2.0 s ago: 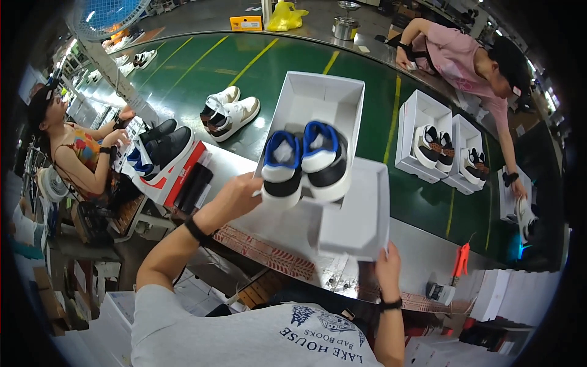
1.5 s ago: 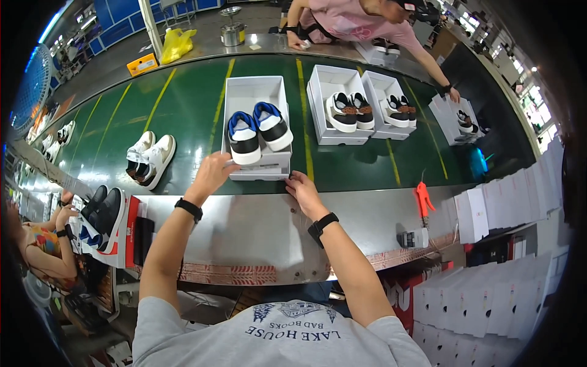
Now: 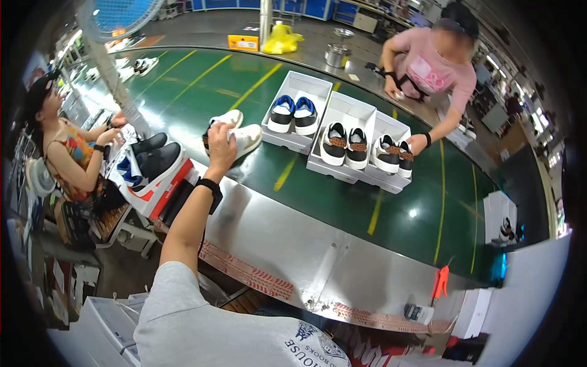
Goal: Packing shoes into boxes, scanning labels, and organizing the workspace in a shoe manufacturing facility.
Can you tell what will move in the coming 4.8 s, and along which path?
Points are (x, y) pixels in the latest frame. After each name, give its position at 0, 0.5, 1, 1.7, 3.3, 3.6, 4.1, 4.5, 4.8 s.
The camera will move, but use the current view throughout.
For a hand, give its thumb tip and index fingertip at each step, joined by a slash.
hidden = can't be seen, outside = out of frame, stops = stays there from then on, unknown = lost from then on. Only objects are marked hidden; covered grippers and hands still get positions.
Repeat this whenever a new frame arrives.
white shoe box: hidden (339, 229) (307, 217) (331, 216) (356, 219) (350, 212) (358, 215) (371, 256) (318, 243)
white box lid: hidden (349, 200) (315, 184) (336, 184) (361, 187) (362, 186) (368, 182) (400, 200) (388, 256)
barcode label: hidden (220, 134) (321, 214) (339, 221) (367, 227) (360, 219) (370, 225) (377, 284) (310, 294)
left hand: (232, 135)/(231, 126) (210, 128)/(208, 124) (301, 200)/(302, 193) (308, 205)/(312, 197) (326, 211)/(333, 197) (369, 255)/(390, 230) (306, 179)/(306, 152) (368, 249)/(366, 220) (280, 285)/(272, 269)
right hand: (500, 357)/(503, 356) (366, 238)/(388, 219) (326, 226)/(343, 201) (360, 233)/(373, 232) (386, 225)/(396, 214) (411, 205)/(397, 187) (379, 212)/(398, 185) (413, 235)/(438, 216) (403, 296)/(414, 290)

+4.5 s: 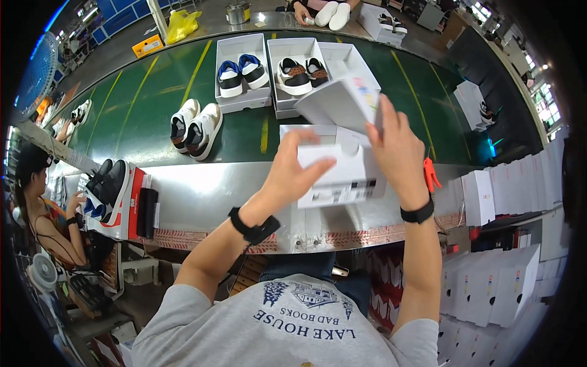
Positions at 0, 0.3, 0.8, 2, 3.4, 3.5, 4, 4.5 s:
white shoe box: (335, 170) (274, 178) (245, 169) (245, 169) (209, 143) (192, 126) (194, 82) (221, 90)
white box lid: (339, 103) (360, 167) (359, 186) (359, 186) (322, 184) (291, 182) (219, 144) (206, 121)
pair of white sneakers with leopard heels: (195, 128) (195, 128) (195, 128) (242, 191) (215, 181) (200, 170) (204, 112) (221, 111)
barcode label: (343, 192) (282, 232) hidden hidden hidden hidden hidden hidden
small gray self-inking stamp: (415, 204) (415, 204) (415, 204) (341, 221) (416, 213) stops
left hand: (323, 161)/(307, 134) (258, 236)/(242, 223) (190, 160)/(186, 147) (248, 208)/(235, 190) (190, 217)/(191, 205) (175, 207)/(175, 193) (167, 148)/(169, 143) (192, 135)/(194, 130)
right hand: (367, 130)/(385, 102) (393, 200)/(403, 191) (382, 238)/(382, 245) (350, 232)/(342, 221) (368, 224)/(364, 214) (350, 209)/(345, 201) (246, 138)/(246, 139) (296, 171)/(291, 167)

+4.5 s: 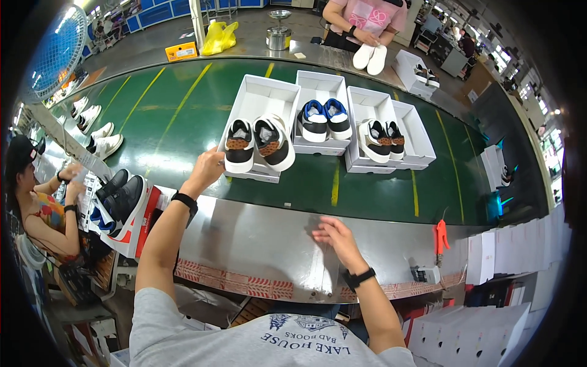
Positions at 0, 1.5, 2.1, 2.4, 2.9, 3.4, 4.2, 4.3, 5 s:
white shoe box: (261, 122) (284, 113) stops
pair of white sneakers with leopard heels: (258, 144) (280, 120) stops
white shoe box: hidden hidden (316, 221) (287, 216) (307, 212) (315, 207) (326, 202) (327, 202) (325, 196)
white box lid: hidden hidden (314, 186) (288, 183) (311, 177) (318, 174) (329, 169) (331, 168) (336, 167)
barcode label: hidden (89, 187) (138, 184) (287, 202) (316, 203) (321, 219) (333, 212) (335, 213) (335, 205)
left hand: (224, 164)/(227, 159) (104, 185)/(104, 179) (138, 191)/(121, 177) (265, 196)/(256, 178) (286, 195)/(280, 189) (285, 215)/(284, 211) (297, 210)/(294, 207) (299, 211)/(295, 206) (365, 233)/(375, 203)

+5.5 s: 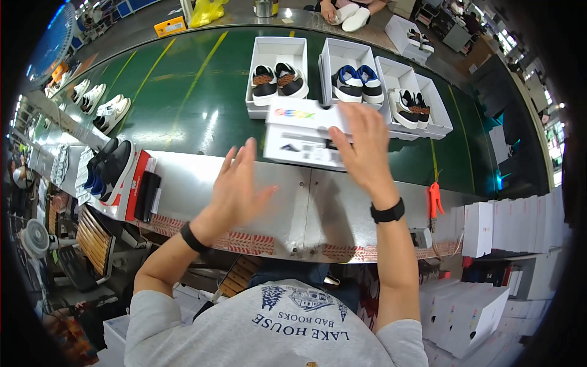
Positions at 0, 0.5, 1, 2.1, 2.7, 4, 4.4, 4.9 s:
white shoe box: (305, 147) (323, 178) (250, 176) (240, 184) (240, 184) (238, 177) (223, 146) (223, 79)
white box lid: (307, 116) (330, 123) (364, 193) (364, 198) (364, 198) (362, 193) (333, 211) (252, 146)
pair of black sneakers with blue lining: (108, 170) (108, 170) (108, 170) (100, 165) (101, 156) (237, 209) (222, 175) (222, 95)
barcode label: (310, 150) (323, 200) (251, 234) hidden hidden hidden hidden hidden
small gray self-inking stamp: (421, 238) (421, 238) (421, 238) (357, 234) (344, 238) (417, 235) stops
left hand: (264, 187)/(251, 147) (308, 156)/(289, 113) (218, 239)/(211, 234) (99, 198)/(89, 182) (96, 170)/(93, 166) (211, 248)/(211, 231) (206, 219)/(203, 212) (205, 138)/(201, 132)
right hand: (334, 132)/(344, 103) (348, 161)/(369, 126) (381, 240)/(377, 236) (367, 242)/(372, 227) (349, 245)/(349, 234) (389, 237)/(391, 227) (382, 240)/(380, 228) (288, 146)/(286, 143)

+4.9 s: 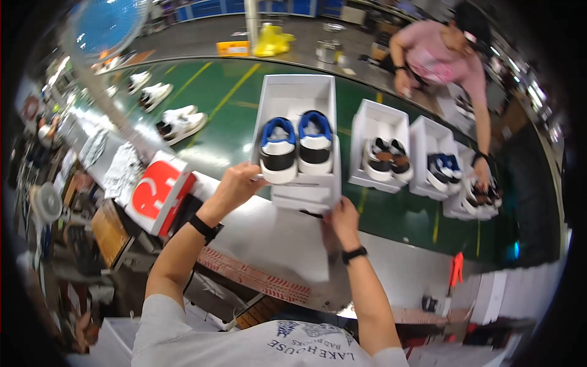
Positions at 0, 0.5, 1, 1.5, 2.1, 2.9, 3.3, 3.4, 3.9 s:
white shoe box: (435, 156) (435, 156) (435, 156) (435, 156) (444, 151) (408, 140) (358, 112) (357, 111) (393, 129)
white box lid: (427, 191) (427, 191) (427, 191) (427, 191) (442, 180) (405, 179) (347, 147) (344, 146) (384, 165)
pair of black sneakers with blue lining: (443, 171) (443, 171) (443, 171) (443, 171) (454, 158) (410, 149) (358, 123) (356, 120) (397, 140)
white shoe box: (380, 143) (380, 143) (380, 143) (380, 143) (380, 143) (367, 120) (306, 103) (298, 100) (349, 119)
white box lid: (373, 183) (373, 183) (373, 183) (373, 183) (373, 183) (365, 157) (293, 139) (283, 137) (337, 153)
pair of white sneakers with leopard heels: (387, 160) (387, 160) (387, 160) (387, 160) (387, 160) (370, 127) (297, 112) (286, 111) (348, 125)
white shoe box: (296, 127) (331, 121) (321, 127) (318, 124) (347, 105) (331, 96) (271, 87) (260, 87) (305, 104)
white box lid: (305, 196) (317, 169) (313, 167) (310, 163) (340, 143) (316, 139) (251, 124) (239, 125) (289, 138)
pair of black sneakers with blue lining: (296, 145) (333, 135) (326, 136) (318, 133) (348, 112) (326, 106) (257, 99) (247, 100) (299, 109)
left hand: (268, 181)/(265, 174) (296, 158)/(294, 152) (285, 156)/(277, 151) (274, 158)/(273, 147) (286, 151)/(289, 140) (263, 150)/(266, 142) (222, 129)/(215, 109) (211, 132)/(204, 112) (261, 160)/(254, 148)
right hand: (340, 204)/(337, 200) (359, 245)/(358, 238) (440, 321)/(442, 314) (451, 229)/(449, 223) (454, 187)/(448, 185) (413, 184)/(411, 179) (362, 147)/(365, 139) (356, 149)/(358, 142) (482, 356)/(491, 357)

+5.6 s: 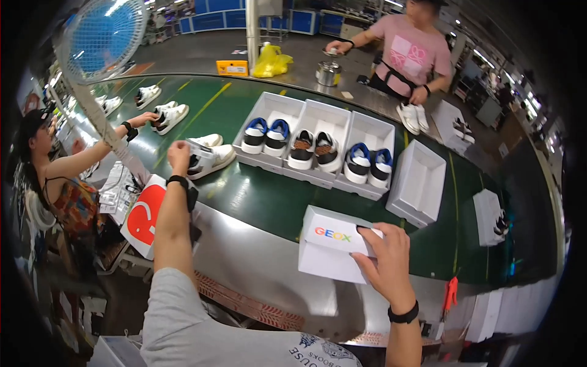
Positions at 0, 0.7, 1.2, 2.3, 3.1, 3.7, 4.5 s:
white shoe box: (332, 261) (307, 240) (318, 242) (319, 240) (318, 242) (318, 278) (265, 249)
white box lid: (339, 232) (314, 193) (321, 204) (324, 201) (316, 204) (320, 234) (361, 285)
barcode label: (199, 148) (318, 221) (321, 241) (321, 244) (324, 243) (318, 282) hidden
left hand: (188, 147)/(182, 143) (294, 210)/(292, 201) (289, 231)/(292, 227) (291, 239)/(295, 233) (317, 275)/(328, 243) (300, 230)/(294, 197) (223, 291)/(227, 279)
right hand: (356, 257)/(365, 232) (319, 257)/(348, 215) (346, 249)/(357, 244) (346, 254)/(361, 249) (360, 222)/(353, 199) (324, 267)/(349, 235) (369, 338)/(371, 343)

